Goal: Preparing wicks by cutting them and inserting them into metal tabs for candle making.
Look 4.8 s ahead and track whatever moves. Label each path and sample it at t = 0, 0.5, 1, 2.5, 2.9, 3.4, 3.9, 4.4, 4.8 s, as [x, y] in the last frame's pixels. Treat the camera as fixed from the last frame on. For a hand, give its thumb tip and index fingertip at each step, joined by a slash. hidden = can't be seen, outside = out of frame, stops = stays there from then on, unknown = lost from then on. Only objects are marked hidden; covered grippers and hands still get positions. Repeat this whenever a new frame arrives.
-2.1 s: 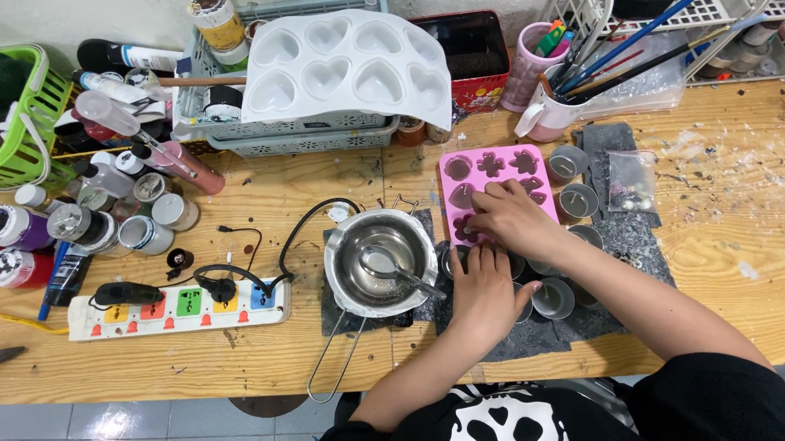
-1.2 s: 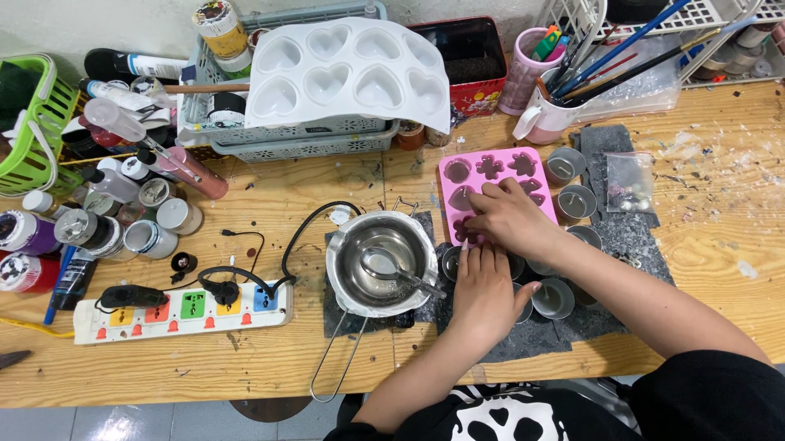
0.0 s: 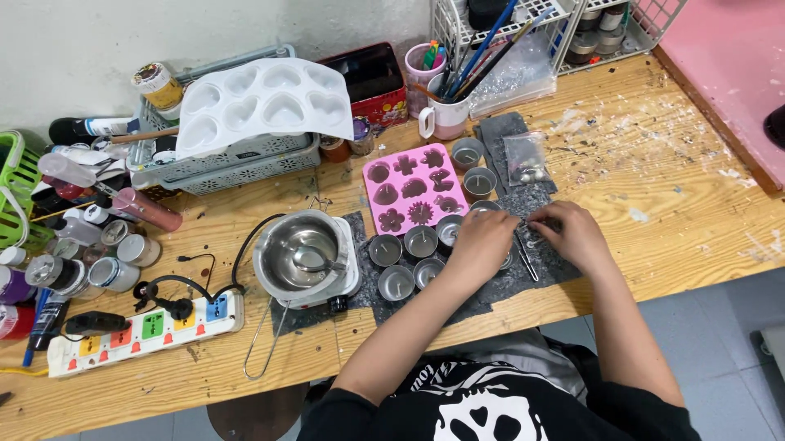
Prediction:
short wick with metal tab: hidden hidden [545, 216] [465, 219] [448, 207] [443, 204] [446, 199] [406, 180] [404, 182]
left hand: [508, 238]/[518, 220] [519, 213]/[519, 220] [536, 230]/[537, 216] [456, 229]/[463, 219] [451, 221]/[444, 198] [439, 212]/[435, 200] [441, 217]/[428, 196] [440, 231]/[418, 224] [440, 231]/[416, 220]
right hand: [533, 228]/[533, 219] [546, 220]/[546, 217] [555, 218]/[556, 215] [471, 221]/[473, 214] [459, 205]/[458, 192] [454, 203]/[450, 190] [456, 202]/[450, 189] [413, 186]/[410, 178] [412, 188]/[409, 181]

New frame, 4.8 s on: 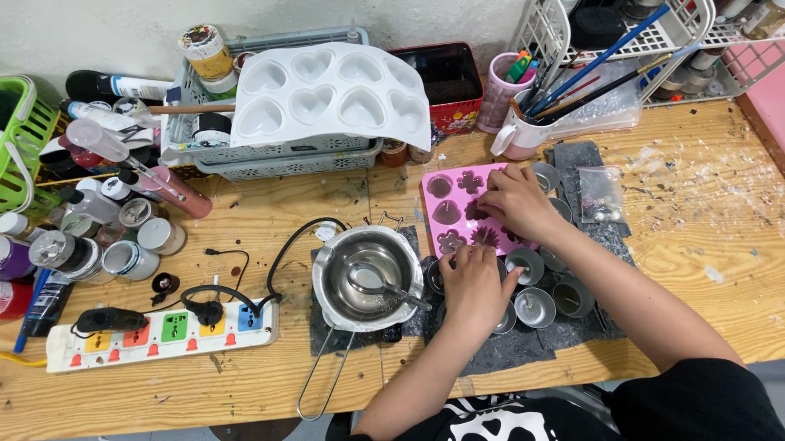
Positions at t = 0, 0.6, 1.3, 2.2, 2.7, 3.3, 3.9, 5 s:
short wick with metal tab: hidden hidden hidden hidden hidden hidden [640, 306] [579, 276]
left hand: [520, 272]/[489, 252] [521, 272]/[491, 251] [521, 272]/[491, 251] [522, 273]/[491, 251] [529, 272]/[521, 249] [600, 286]/[602, 274] [628, 312]/[626, 296] [561, 291]/[557, 261]
right hand: [484, 214]/[482, 206] [484, 211]/[483, 205] [487, 208]/[487, 199] [491, 210]/[490, 197] [638, 241]/[640, 230] [624, 281]/[626, 273] [629, 308]/[634, 301] [584, 279]/[616, 287]

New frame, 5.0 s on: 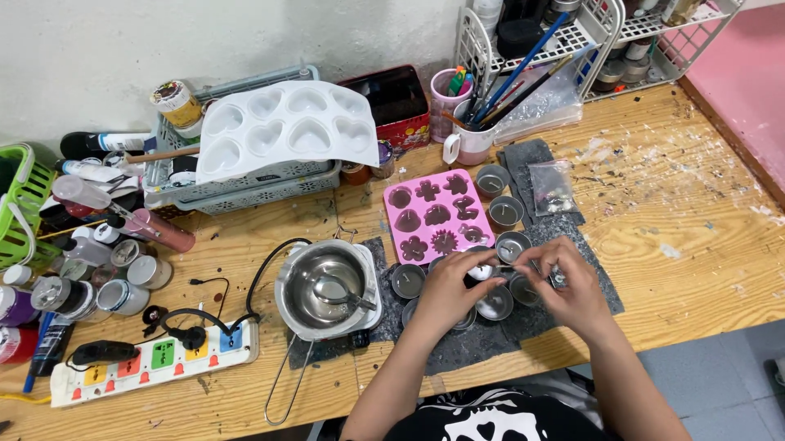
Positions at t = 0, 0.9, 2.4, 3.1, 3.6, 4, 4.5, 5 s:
short wick with metal tab: [508, 266] [451, 182] [455, 181] [455, 190] stops
short wick with metal tab: hidden hidden hidden hidden hidden hidden [575, 270] [532, 310]
left hand: [502, 282]/[498, 255] [456, 267]/[447, 248] [457, 267]/[446, 247] [459, 267]/[454, 246] [549, 302]/[548, 283] [546, 267]/[543, 261] [567, 277]/[573, 264] [529, 313]/[535, 301]
right hand: [522, 269]/[549, 273] [456, 183]/[458, 176] [460, 179]/[466, 171] [490, 173]/[506, 167] [566, 262]/[562, 247] [561, 263]/[559, 251] [577, 278]/[580, 266] [535, 317]/[541, 300]

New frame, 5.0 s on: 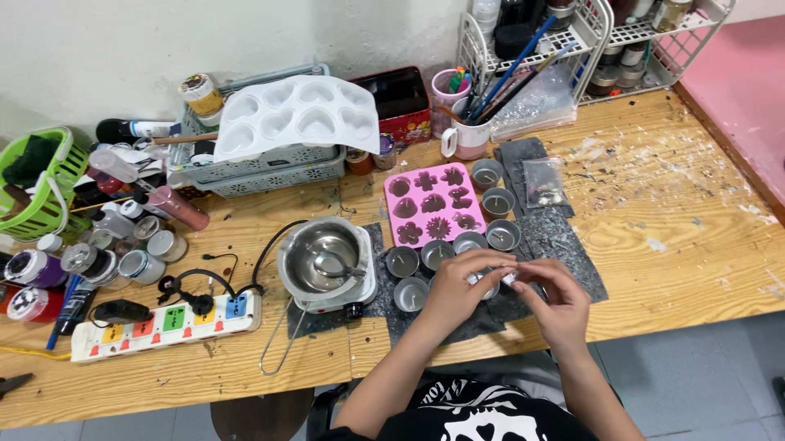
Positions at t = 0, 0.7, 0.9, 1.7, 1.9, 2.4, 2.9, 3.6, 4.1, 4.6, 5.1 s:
short wick with metal tab: [512, 276] [485, 271] [476, 260] [422, 178] stops
short wick with metal tab: hidden hidden hidden hidden hidden hidden hidden hidden [543, 247] [517, 259] [485, 251]
left hand: [507, 276]/[513, 265] [480, 280]/[482, 272] [473, 271]/[472, 260] [438, 246]/[425, 225] [438, 246]/[425, 225] [437, 247]/[426, 225] [439, 246]/[428, 226] [520, 264]/[518, 242] [542, 263]/[539, 240] [507, 271]/[508, 256] [475, 260]/[476, 247]
right hand: [517, 286]/[522, 270] [493, 280]/[492, 268] [486, 267]/[485, 256] [425, 181]/[426, 175] [422, 179]/[424, 174] [425, 181]/[426, 175] [428, 175]/[427, 166] [544, 245]/[544, 230] [550, 249]/[550, 241] [526, 265]/[525, 257] [498, 256]/[496, 247]

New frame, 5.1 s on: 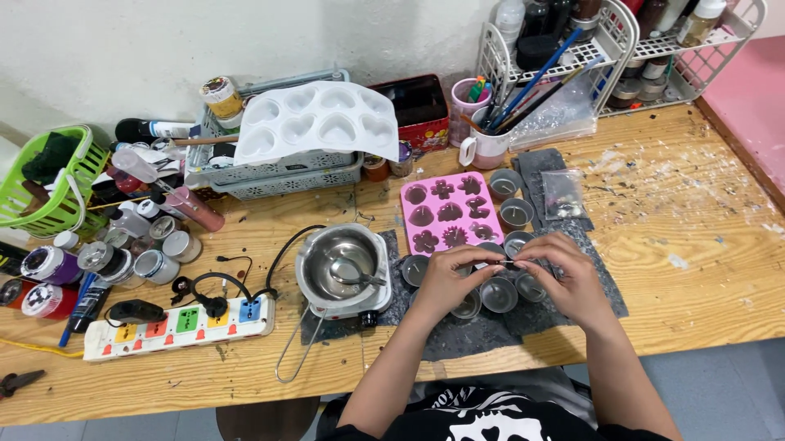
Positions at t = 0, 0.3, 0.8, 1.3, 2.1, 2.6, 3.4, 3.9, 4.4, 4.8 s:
short wick with metal tab: [508, 262] [492, 251] [452, 194] [412, 190] stops
left hand: [497, 271]/[499, 258] [480, 260]/[482, 247] [471, 256]/[439, 226] [470, 250]/[438, 222] [471, 250]/[440, 224] [471, 250]/[441, 225] [462, 241]/[453, 219] [453, 324]/[446, 307] [465, 315]/[455, 296] [467, 315]/[456, 295]
right hand: [520, 267]/[519, 259] [503, 259]/[500, 249] [458, 201]/[453, 192] [415, 191]/[417, 188] [415, 192]/[415, 191] [416, 192]/[417, 190] [459, 188]/[457, 175] [535, 303]/[550, 267] [522, 294]/[547, 260] [527, 294]/[548, 260]

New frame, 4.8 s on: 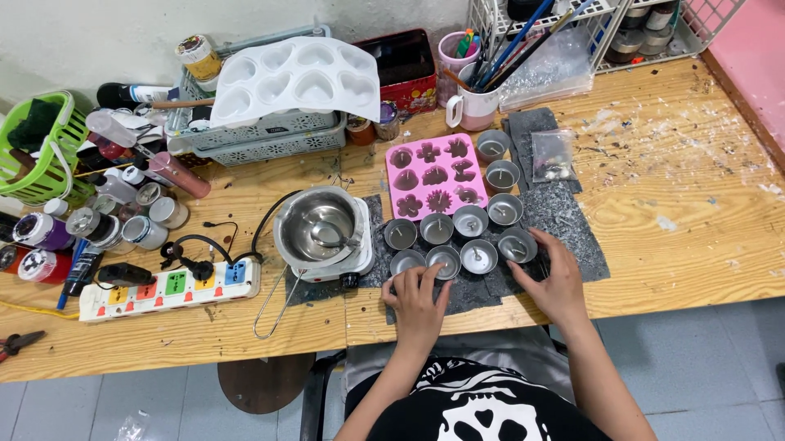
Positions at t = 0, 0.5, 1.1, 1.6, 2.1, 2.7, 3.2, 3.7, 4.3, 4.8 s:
small clear zip bag of wick tabs: [552, 156] [552, 156] [552, 156] [552, 156] [552, 156] [541, 208] [507, 276] [497, 261] [518, 268] [539, 292]
left hand: [451, 287]/[440, 267] [522, 300]/[508, 268] [529, 299]/[507, 268] [534, 306]/[512, 287] [531, 309]/[521, 274] [523, 243]/[534, 232] [495, 248]/[499, 281] [500, 264]/[498, 270] [502, 274]/[489, 285] [546, 322]/[550, 267]
right hand: [511, 266]/[533, 231] [508, 262]/[524, 218] [519, 256]/[534, 211] [510, 269]/[525, 227] [550, 171]/[572, 149] [568, 237]/[585, 221] [511, 323]/[511, 318] [520, 292]/[528, 270] [535, 262]/[539, 272] [556, 301]/[549, 307]

